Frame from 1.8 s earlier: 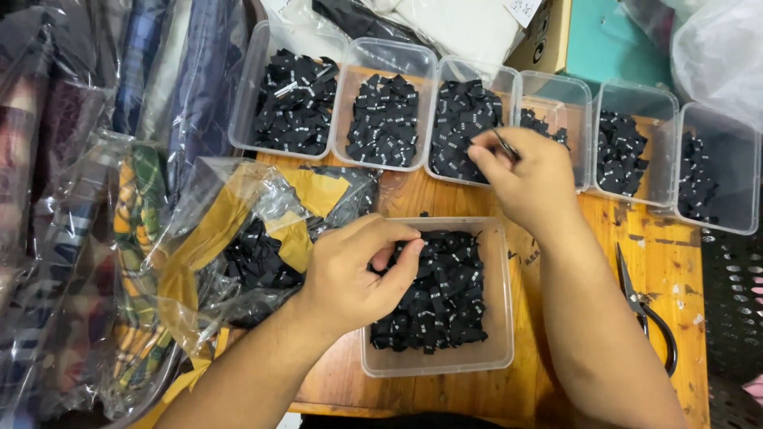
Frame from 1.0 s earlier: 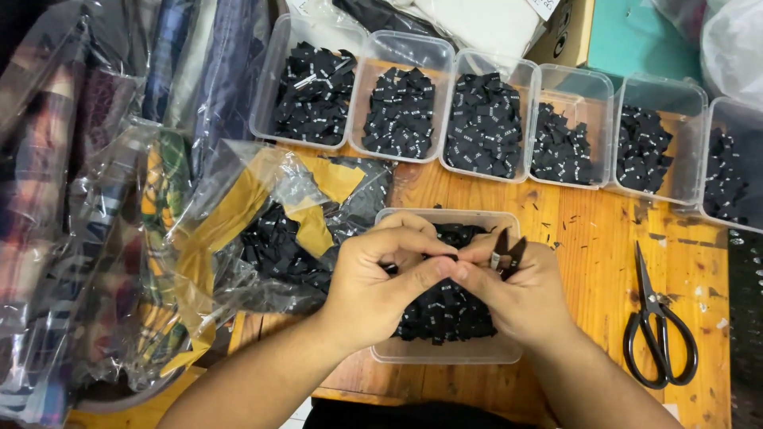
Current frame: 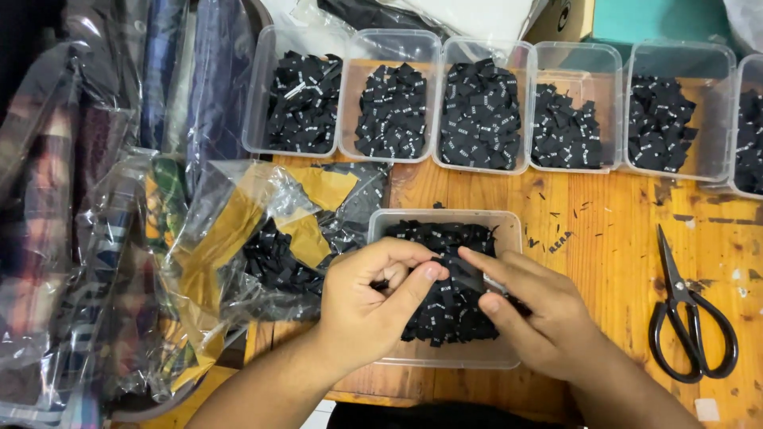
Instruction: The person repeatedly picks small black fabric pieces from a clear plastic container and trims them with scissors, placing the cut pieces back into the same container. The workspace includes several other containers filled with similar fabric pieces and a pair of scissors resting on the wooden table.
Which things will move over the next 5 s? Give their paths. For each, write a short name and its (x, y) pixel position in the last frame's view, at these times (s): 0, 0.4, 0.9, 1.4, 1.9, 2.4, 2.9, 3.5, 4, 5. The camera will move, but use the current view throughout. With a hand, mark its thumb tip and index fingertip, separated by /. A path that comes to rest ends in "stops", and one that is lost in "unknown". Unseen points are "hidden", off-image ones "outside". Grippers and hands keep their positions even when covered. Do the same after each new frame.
small black thread snips: (491, 284) (490, 289) (488, 288) (487, 290) (485, 294) (485, 293) (486, 293) (488, 291) (487, 292) (507, 278)
small black fabric label: (442, 260) (444, 265) (441, 268) (446, 279) (443, 280) (443, 279) (443, 279) (446, 279) (445, 280) (440, 274)
left hand: (436, 267)/(435, 265) (434, 265)/(441, 255) (432, 265)/(436, 262) (439, 283)/(440, 277) (435, 281)/(439, 273) (436, 282)/(440, 274) (438, 281)/(439, 278) (438, 280)/(442, 277) (440, 283)/(446, 277) (429, 273)/(451, 259)
right hand: (486, 300)/(465, 250) (480, 303)/(466, 269) (480, 303)/(462, 273) (478, 309)/(464, 273) (475, 313)/(461, 276) (475, 311)/(465, 274) (476, 311)/(465, 274) (477, 308)/(467, 272) (476, 308)/(466, 274) (495, 289)/(480, 258)

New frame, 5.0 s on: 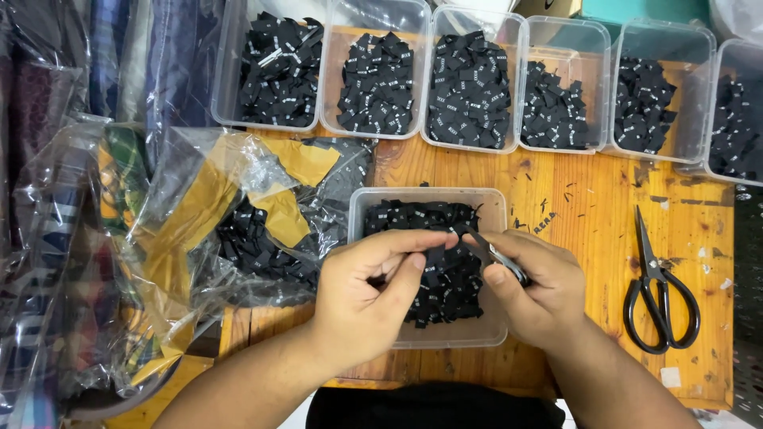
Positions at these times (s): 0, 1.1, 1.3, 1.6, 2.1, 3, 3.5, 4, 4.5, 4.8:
small black thread snips: (500, 257) (491, 264) (488, 264) (482, 266) stops
left hand: (423, 253)/(447, 238) (437, 255)/(441, 249) (432, 255)/(447, 240) (433, 256)/(442, 251) (432, 260)/(444, 251) (435, 262)/(443, 253) (434, 263)/(442, 257) stops
right hand: (488, 269)/(472, 238) (476, 278)/(463, 244) (470, 279)/(456, 245) (465, 283)/(455, 246) (467, 284)/(456, 247) (472, 285)/(459, 249) stops

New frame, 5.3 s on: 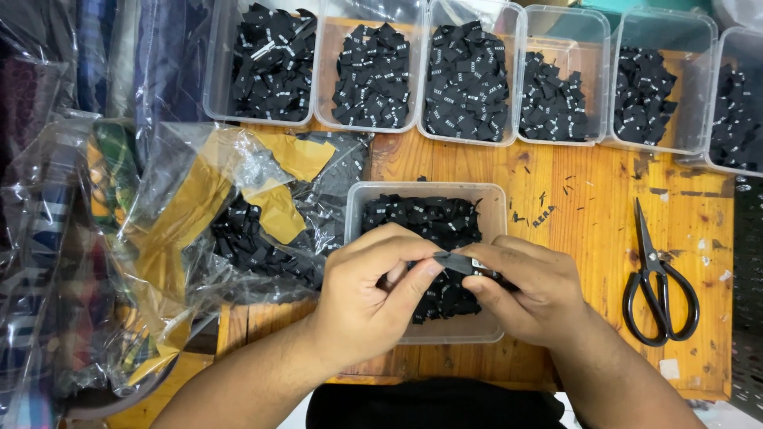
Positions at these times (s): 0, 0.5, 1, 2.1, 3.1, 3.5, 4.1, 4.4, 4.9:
small black thread snips: (477, 266) (489, 257) (511, 250) (511, 244) (497, 264) (505, 269) (456, 288) (495, 273) (502, 258)
small black fabric label: hidden hidden hidden hidden hidden (331, 240) (411, 302) (450, 269) (433, 250)
left hand: (436, 261)/(447, 252) (431, 257)/(445, 248) (446, 277)/(455, 265) (424, 260)/(448, 248) (273, 123)/(269, 92) (309, 200)/(378, 155) (415, 246)/(472, 214) (440, 250)/(468, 269) (428, 258)/(426, 255)
right hand: (467, 283)/(457, 252) (475, 267)/(467, 243) (505, 264)/(485, 244) (504, 257)/(484, 237) (481, 279)/(471, 249) (478, 299)/(476, 248) (427, 297)/(424, 284) (452, 267)/(446, 261) (491, 270)/(481, 235)

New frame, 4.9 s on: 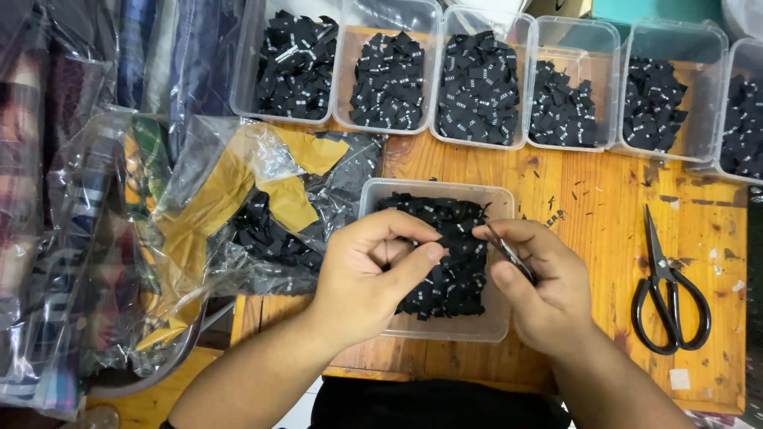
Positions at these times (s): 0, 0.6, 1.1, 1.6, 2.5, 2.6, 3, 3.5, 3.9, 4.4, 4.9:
small black thread snips: (510, 254) (482, 270) (478, 271) (479, 269) (477, 268) (476, 268) (483, 268) (479, 274) (477, 275) (487, 264) (519, 241)
small black fabric label: (442, 242) (443, 249) (444, 250) (441, 249) (439, 248) (439, 248) (436, 247) (443, 257) (443, 258) (443, 246) hidden
left hand: (438, 249)/(436, 247) (436, 255)/(439, 242) (442, 259)/(445, 245) (439, 260)/(442, 245) (437, 257)/(440, 245) (436, 259)/(437, 245) (437, 255)/(441, 243) (442, 267)/(444, 254) (444, 267)/(446, 254) (437, 256)/(447, 239) (416, 257)/(453, 233)
right hand: (499, 265)/(490, 232) (478, 286)/(467, 269) (476, 286)/(461, 263) (473, 284)/(460, 259) (473, 284)/(461, 263) (474, 284)/(461, 263) (479, 280)/(463, 261) (476, 291)/(462, 268) (474, 289)/(460, 271) (485, 277)/(469, 256) (526, 256)/(497, 244)

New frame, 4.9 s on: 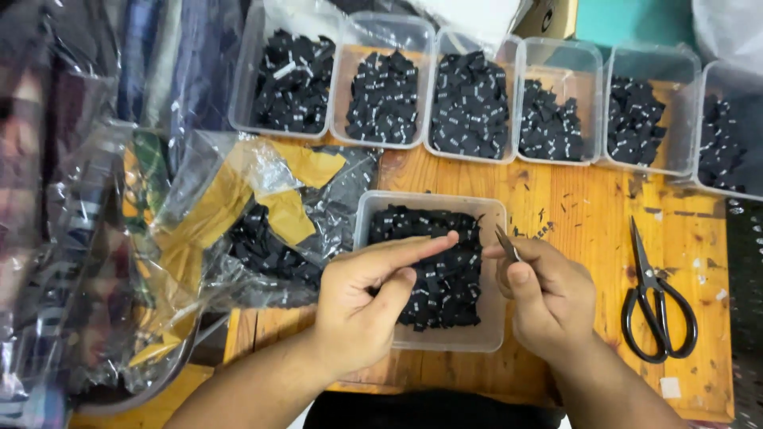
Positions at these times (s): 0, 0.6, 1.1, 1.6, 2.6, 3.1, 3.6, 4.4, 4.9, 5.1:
small black thread snips: (510, 250) (507, 259) (487, 272) (476, 278) (470, 283) (494, 262) (508, 252) (513, 266) (531, 268) (516, 276)
left hand: (412, 266)/(448, 243) (418, 263)/(432, 255) (427, 261)/(423, 247) (422, 258)/(426, 256) (427, 270)/(429, 267) (420, 261)/(420, 249) (412, 260)/(427, 263) (287, 125)/(302, 98) (412, 213)/(480, 170) (451, 237)/(510, 179)
right hand: (517, 265)/(490, 253) (507, 277)/(481, 256) (478, 293)/(465, 257) (472, 293)/(462, 266) (463, 297)/(453, 277) (492, 274)/(473, 251) (510, 268)/(491, 242) (509, 279)/(492, 246) (495, 278)/(502, 245) (476, 285)/(489, 259)

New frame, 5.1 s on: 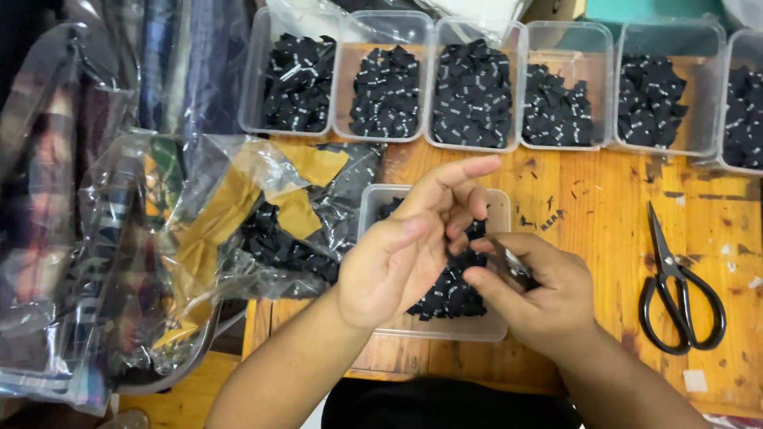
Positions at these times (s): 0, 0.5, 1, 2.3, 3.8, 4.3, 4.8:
small black thread snips: (513, 263) (544, 242) (544, 244) (545, 248) (494, 267) stops
small black fabric label: (476, 230) (494, 240) (492, 240) (496, 256) (468, 244) stops
left hand: (426, 223)/(493, 165) (490, 269)/(515, 210) (502, 256)/(506, 216) (488, 260)/(491, 258) (462, 248)/(461, 243) stops
right hand: (472, 273)/(485, 247) (507, 252)/(510, 256) (511, 259)/(509, 256) (514, 255)/(506, 250) (494, 282)/(473, 267) stops

